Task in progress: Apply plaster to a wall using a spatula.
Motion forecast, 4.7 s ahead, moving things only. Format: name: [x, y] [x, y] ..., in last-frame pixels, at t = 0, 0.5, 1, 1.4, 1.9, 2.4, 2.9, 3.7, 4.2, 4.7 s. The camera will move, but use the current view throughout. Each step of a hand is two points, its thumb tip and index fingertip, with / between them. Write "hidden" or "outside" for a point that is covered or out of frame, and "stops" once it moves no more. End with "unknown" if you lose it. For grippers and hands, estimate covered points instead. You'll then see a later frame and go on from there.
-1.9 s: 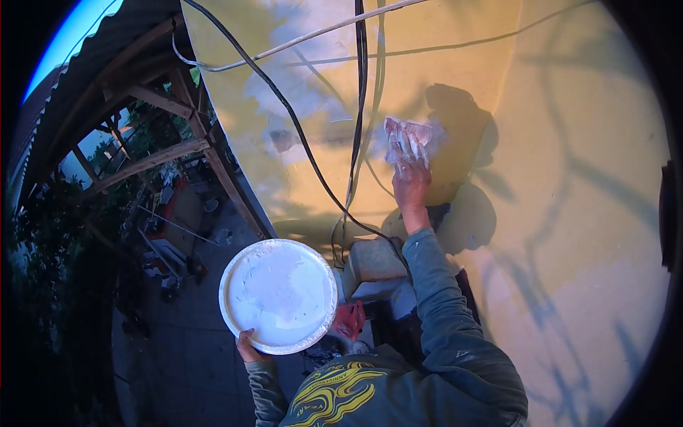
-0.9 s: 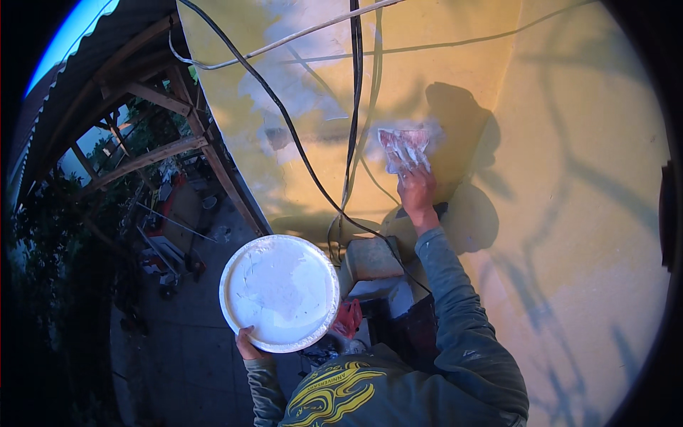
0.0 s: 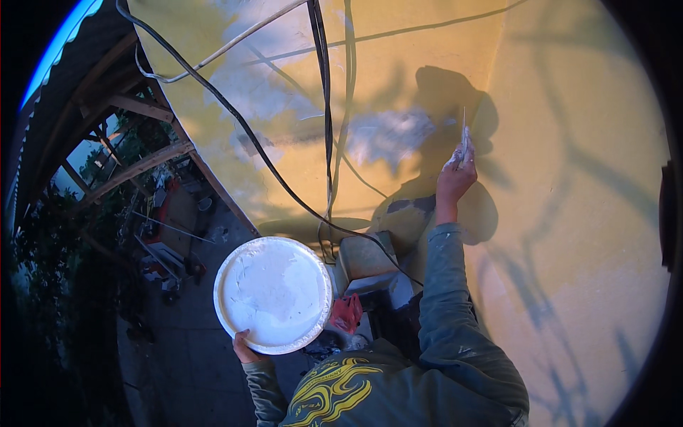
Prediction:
round white plastic lid with plaster: [273, 296] [273, 294] [275, 295] [273, 297] [269, 298] [267, 304] [275, 306] [270, 314] [270, 317] [271, 320]
plaster-covered spatula: [464, 137] [421, 171] [450, 150] [409, 193] [292, 272] [262, 259] [272, 282] [366, 133] [378, 121] [329, 126]
left hand: [245, 333]/[248, 320] [246, 333]/[249, 319] [250, 336]/[249, 323] [251, 337]/[249, 324] [258, 337]/[258, 326] [264, 341]/[266, 332] [266, 341]/[263, 332] [252, 347]/[249, 337] [253, 351]/[251, 344] [257, 354]/[255, 348]
right hand: [453, 149]/[460, 135] [415, 182]/[420, 165] [447, 160]/[455, 148] [425, 200]/[424, 188] [302, 277]/[305, 269] [278, 264]/[269, 253] [286, 282]/[275, 272] [369, 139]/[370, 135] [377, 133]/[385, 123] [323, 142]/[328, 122]

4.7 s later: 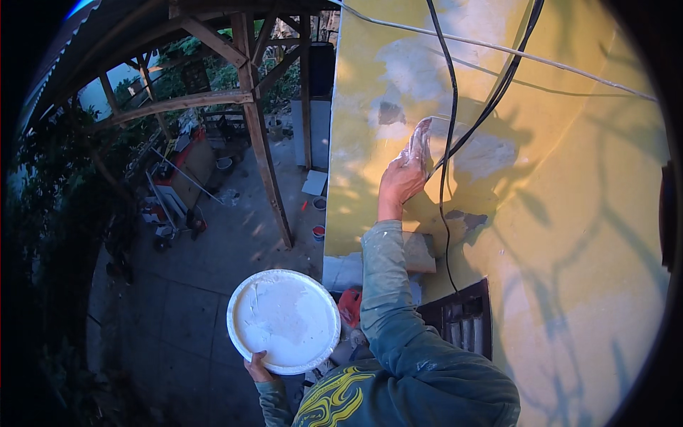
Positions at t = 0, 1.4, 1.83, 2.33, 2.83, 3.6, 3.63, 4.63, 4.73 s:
round white plastic lid with plaster: [284, 321] [289, 316] [289, 314] [284, 311] [282, 316] [290, 313] [291, 313] [296, 298] [293, 301]
plaster-covered spatula: [419, 142] [469, 190] [402, 200] [386, 166] [467, 144] [421, 106] [415, 110] [358, 166] [387, 156]
left hand: [260, 354]/[257, 345] [257, 349]/[253, 339] [261, 348]/[256, 335] [261, 347]/[255, 336] [259, 350]/[254, 342] [269, 348]/[264, 336] [269, 349]/[264, 336] [263, 337]/[258, 315] [262, 338]/[257, 317]
right hand: [407, 156]/[420, 138] [463, 208]/[457, 190] [400, 213]/[407, 196] [395, 174]/[397, 167] [459, 149]/[470, 141] [413, 123]/[414, 98] [406, 130]/[405, 105] [363, 180]/[356, 153] [388, 177]/[385, 149]

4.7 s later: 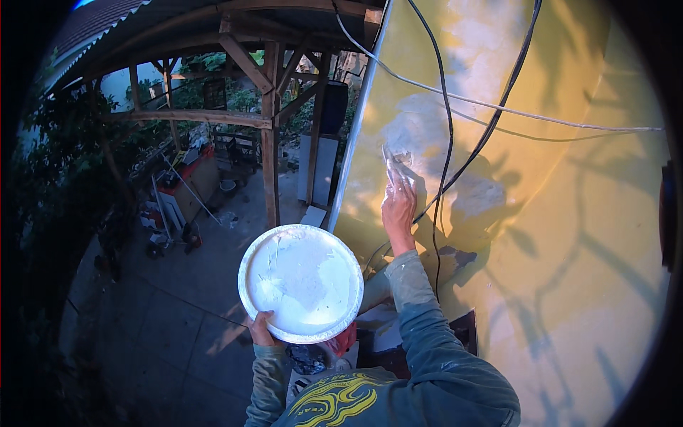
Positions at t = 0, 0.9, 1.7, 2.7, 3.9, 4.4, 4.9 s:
round white plastic lid with plaster: [301, 284] [307, 277] [306, 279] [311, 284] [308, 287] [306, 287] [302, 298]
plaster-covered spatula: [392, 168] [463, 184] [378, 182] [449, 76] [386, 209] [334, 256] [312, 272]
left hand: [268, 314]/[265, 297] [264, 311]/[261, 292] [268, 314]/[264, 298] [276, 314]/[277, 298] [277, 312]/[279, 301] [288, 317]/[288, 310] [287, 327]/[289, 320]
right hand: [392, 185]/[391, 162] [442, 189]/[469, 173] [382, 187]/[368, 164] [451, 98]/[447, 75] [389, 223]/[388, 207] [347, 266]/[343, 253] [322, 282]/[315, 271]

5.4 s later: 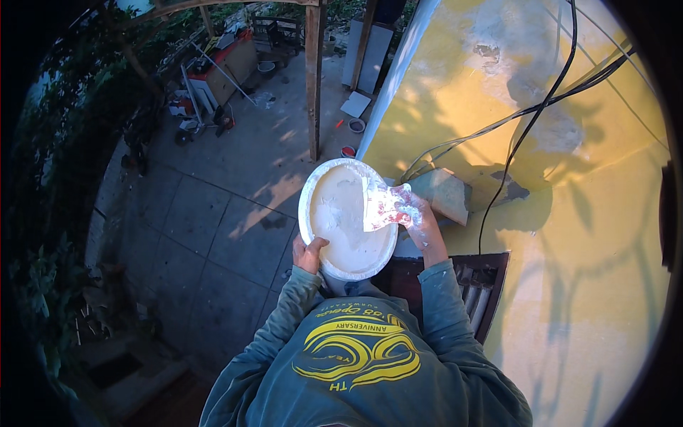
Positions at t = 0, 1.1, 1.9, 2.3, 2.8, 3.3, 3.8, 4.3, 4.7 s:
round white plastic lid with plaster: [348, 219] [317, 219] [319, 220] [322, 220] [323, 220] [321, 223] [326, 219] [332, 215] [333, 216]
plaster-covered spatula: [385, 205] [413, 92] [499, 96] [431, 105] [470, 64] [495, 80] [464, 105] [484, 59] [534, 82]
left hand: [321, 241]/[322, 234] [285, 250]/[281, 236] [286, 250]/[282, 237] [288, 249]/[284, 234] [289, 250]/[287, 238] [291, 253]/[287, 239] [292, 246]/[290, 233] [297, 243]/[294, 227] [300, 247]/[295, 228]
right hand: [397, 209]/[389, 196] [404, 106]/[420, 86] [469, 102]/[491, 86] [432, 116]/[442, 94] [453, 77]/[472, 56] [477, 99]/[489, 77] [454, 122]/[455, 98] [476, 80]/[493, 62] [511, 89]/[528, 72]

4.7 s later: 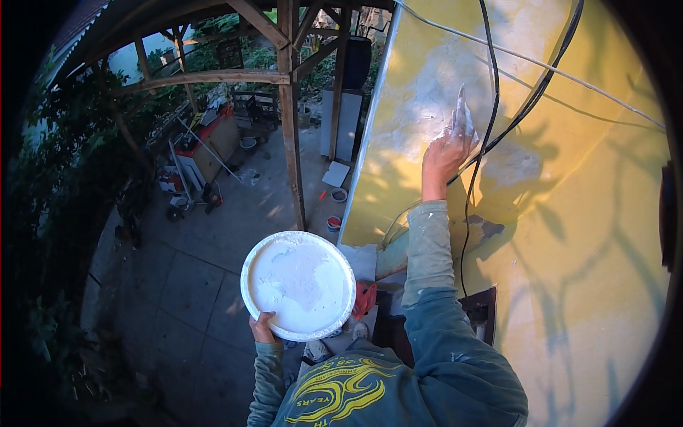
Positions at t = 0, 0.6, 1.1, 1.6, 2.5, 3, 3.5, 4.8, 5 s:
round white plastic lid with plaster: [299, 286] [305, 266] [312, 269] [310, 278] [296, 291] [300, 290] stops
plaster-covered spatula: [462, 115] [347, 228] [330, 228] [366, 226] [461, 145] [407, 170] [435, 146] [427, 111] [398, 163]
left hand: [270, 315]/[266, 299] [280, 300]/[281, 291] [290, 305]/[291, 296] [280, 303]/[280, 292] [268, 317]/[264, 305] [270, 316]/[267, 302] [269, 315]/[267, 302] [273, 315]/[271, 304] [275, 314]/[274, 301]
right hand: [442, 131]/[453, 107] [351, 232]/[350, 220] [341, 239]/[334, 225] [383, 222]/[375, 213] [439, 159]/[450, 139] [404, 182]/[397, 160] [425, 165]/[418, 142] [421, 133]/[419, 112] [400, 176]/[389, 157]

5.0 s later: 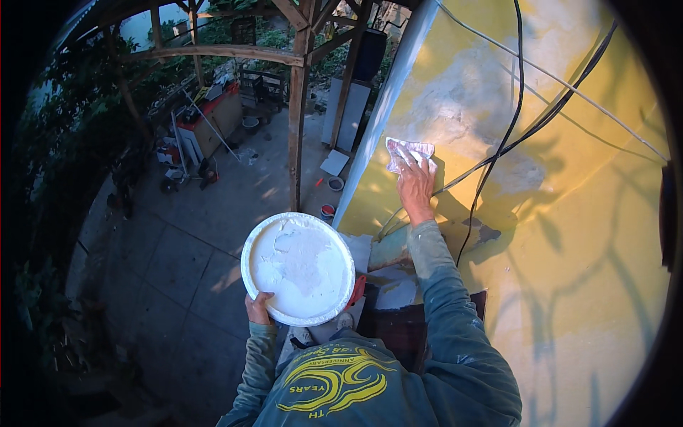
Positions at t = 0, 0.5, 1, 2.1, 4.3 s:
round white plastic lid with plaster: [298, 269] [299, 269] [299, 270] [271, 288] [287, 281]
plaster-covered spatula: [409, 156] [455, 97] [490, 125] [371, 186] [378, 229]
left hand: [266, 295]/[266, 282] [267, 295]/[267, 282] [267, 297]/[266, 282] [238, 319]/[234, 306] [255, 302]/[254, 291]
right hand: [409, 169]/[401, 149] [447, 124]/[444, 101] [473, 137]/[487, 118] [367, 195]/[373, 178] [381, 234]/[381, 228]

